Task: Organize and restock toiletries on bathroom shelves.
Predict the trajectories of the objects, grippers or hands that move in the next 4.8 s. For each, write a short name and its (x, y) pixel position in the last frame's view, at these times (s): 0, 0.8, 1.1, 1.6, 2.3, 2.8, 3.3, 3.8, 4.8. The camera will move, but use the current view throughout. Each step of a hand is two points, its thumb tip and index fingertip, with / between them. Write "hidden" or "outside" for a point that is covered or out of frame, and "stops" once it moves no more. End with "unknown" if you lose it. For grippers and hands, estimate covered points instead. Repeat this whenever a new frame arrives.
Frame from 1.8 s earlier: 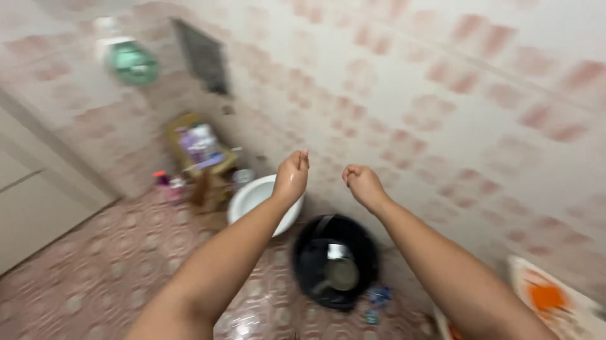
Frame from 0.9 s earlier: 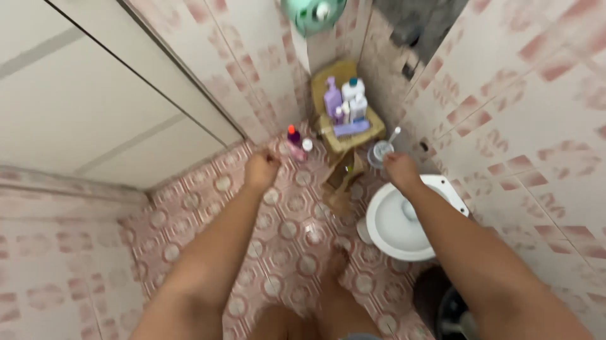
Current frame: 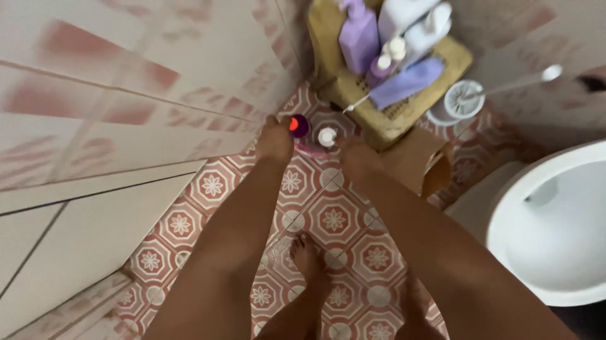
purple bottle with orange cap: (297, 126) (291, 116) (277, 130) (337, 238) outside hidden hidden hidden outside
white Lactacyd bottle: (328, 138) (331, 139) (332, 155) (474, 302) outside hidden hidden outside outside
left hand: (284, 136)/(289, 119) (289, 120)/(279, 114) (274, 133)/(263, 125) (334, 237)/(332, 221) outside unknown
right hand: (345, 162)/(341, 145) (335, 142)/(342, 130) (335, 158)/(344, 147) (508, 309)/(507, 295) outside unknown

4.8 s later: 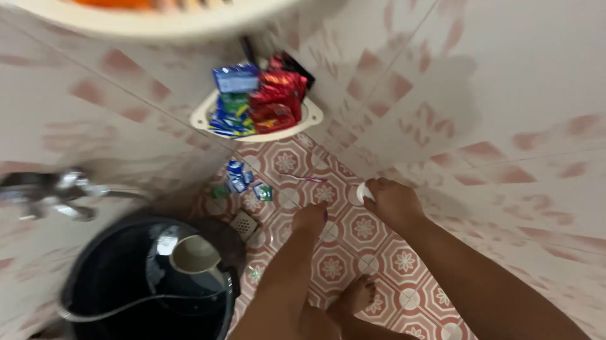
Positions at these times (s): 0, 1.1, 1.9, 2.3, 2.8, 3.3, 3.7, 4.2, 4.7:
white Lactacyd bottle: (364, 194) (286, 186) hidden hidden hidden outside outside outside outside
left hand: (319, 228)/(325, 207) (316, 175)/(285, 132) unknown
right hand: (367, 200)/(374, 189) (325, 206)/(299, 99) unknown

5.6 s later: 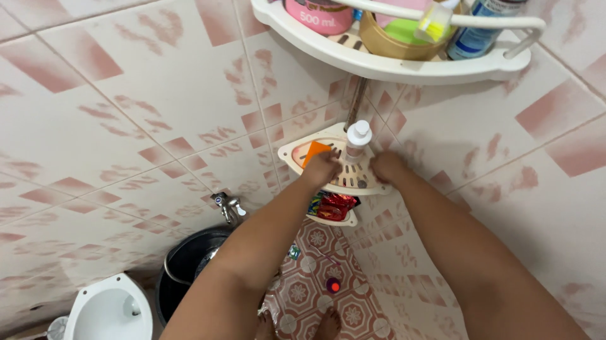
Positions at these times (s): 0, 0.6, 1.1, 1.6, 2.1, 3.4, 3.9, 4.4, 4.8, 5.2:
left hand: (340, 165)/(341, 157) (262, 240)/(267, 240) outside outside outside outside outside outside outside outside
right hand: (368, 163)/(371, 168) (273, 225)/(277, 233) outside outside outside outside outside outside outside outside

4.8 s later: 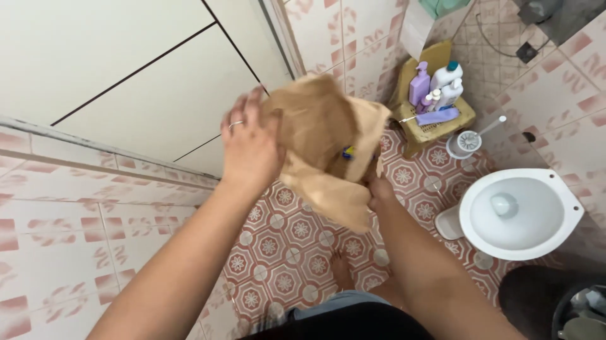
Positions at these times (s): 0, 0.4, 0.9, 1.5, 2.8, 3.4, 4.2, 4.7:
brown paper bag: (327, 146) (312, 147) (325, 162) (344, 175) (328, 164) (379, 135) outside outside
yellow sachet: (349, 151) (367, 142) hidden hidden hidden (371, 134) outside hidden
blue sachets: (346, 156) (380, 149) (389, 153) (399, 145) (382, 158) (367, 116) outside outside
left hand: (285, 142)/(282, 110) (357, 162)/(358, 154) (384, 158)/(386, 140) (397, 131)/(394, 123) (375, 166)/(388, 158) (377, 132)/(386, 116) outside outside
right hand: (366, 173)/(369, 163) (385, 167)/(388, 150) (398, 168)/(403, 145) (409, 163)/(414, 138) (397, 181)/(403, 168) (421, 181)/(431, 170) outside outside

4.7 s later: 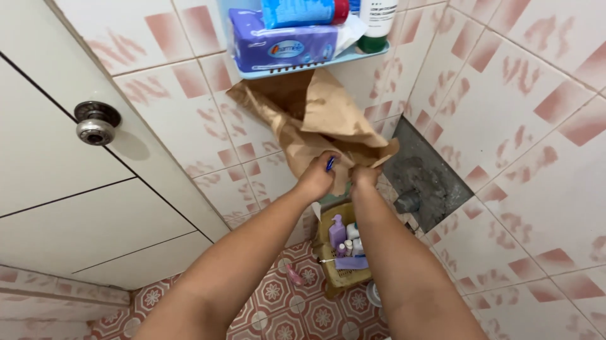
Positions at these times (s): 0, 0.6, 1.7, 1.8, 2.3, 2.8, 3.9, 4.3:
brown paper bag: (312, 123) (315, 131) (306, 157) (306, 157) (306, 157) (306, 157) hidden hidden
yellow sachet: hidden hidden (347, 166) (361, 172) (420, 306) outside hidden hidden
blue sachets: (329, 164) (335, 167) (342, 173) (354, 179) (401, 279) outside hidden hidden
left hand: (331, 170)/(336, 154) (335, 175)/(339, 161) (351, 147)/(353, 150) (363, 151)/(371, 158) (412, 309)/(425, 288) outside unknown
right hand: (359, 165)/(379, 159) (341, 159)/(344, 148) (365, 156)/(367, 148) (360, 169)/(366, 156) (427, 303)/(429, 301) outside unknown

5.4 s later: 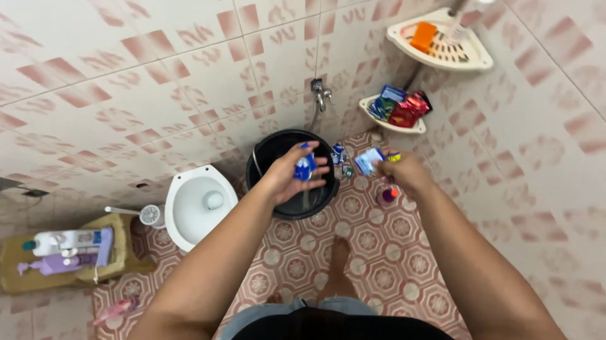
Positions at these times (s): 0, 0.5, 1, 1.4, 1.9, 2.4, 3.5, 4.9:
yellow sachet: (393, 158) (356, 114) (349, 107) (364, 94) (360, 105) (354, 120) (334, 156) hidden
blue sachets: (305, 165) (333, 133) (331, 132) (321, 113) (318, 120) (316, 132) (315, 163) hidden
left hand: (309, 147)/(317, 145) (338, 136)/(344, 126) (338, 127)/(345, 130) (311, 119)/(320, 116) (305, 118)/(311, 118) (303, 133)/(312, 136) (315, 162)/(320, 167) (316, 207)/(312, 208)
right hand: (374, 164)/(375, 161) (345, 114)/(340, 116) (336, 119)/(335, 119) (344, 96)/(347, 97) (344, 107)/(345, 106) (340, 120)/(341, 116) (320, 162)/(322, 159) (314, 204)/(317, 206)

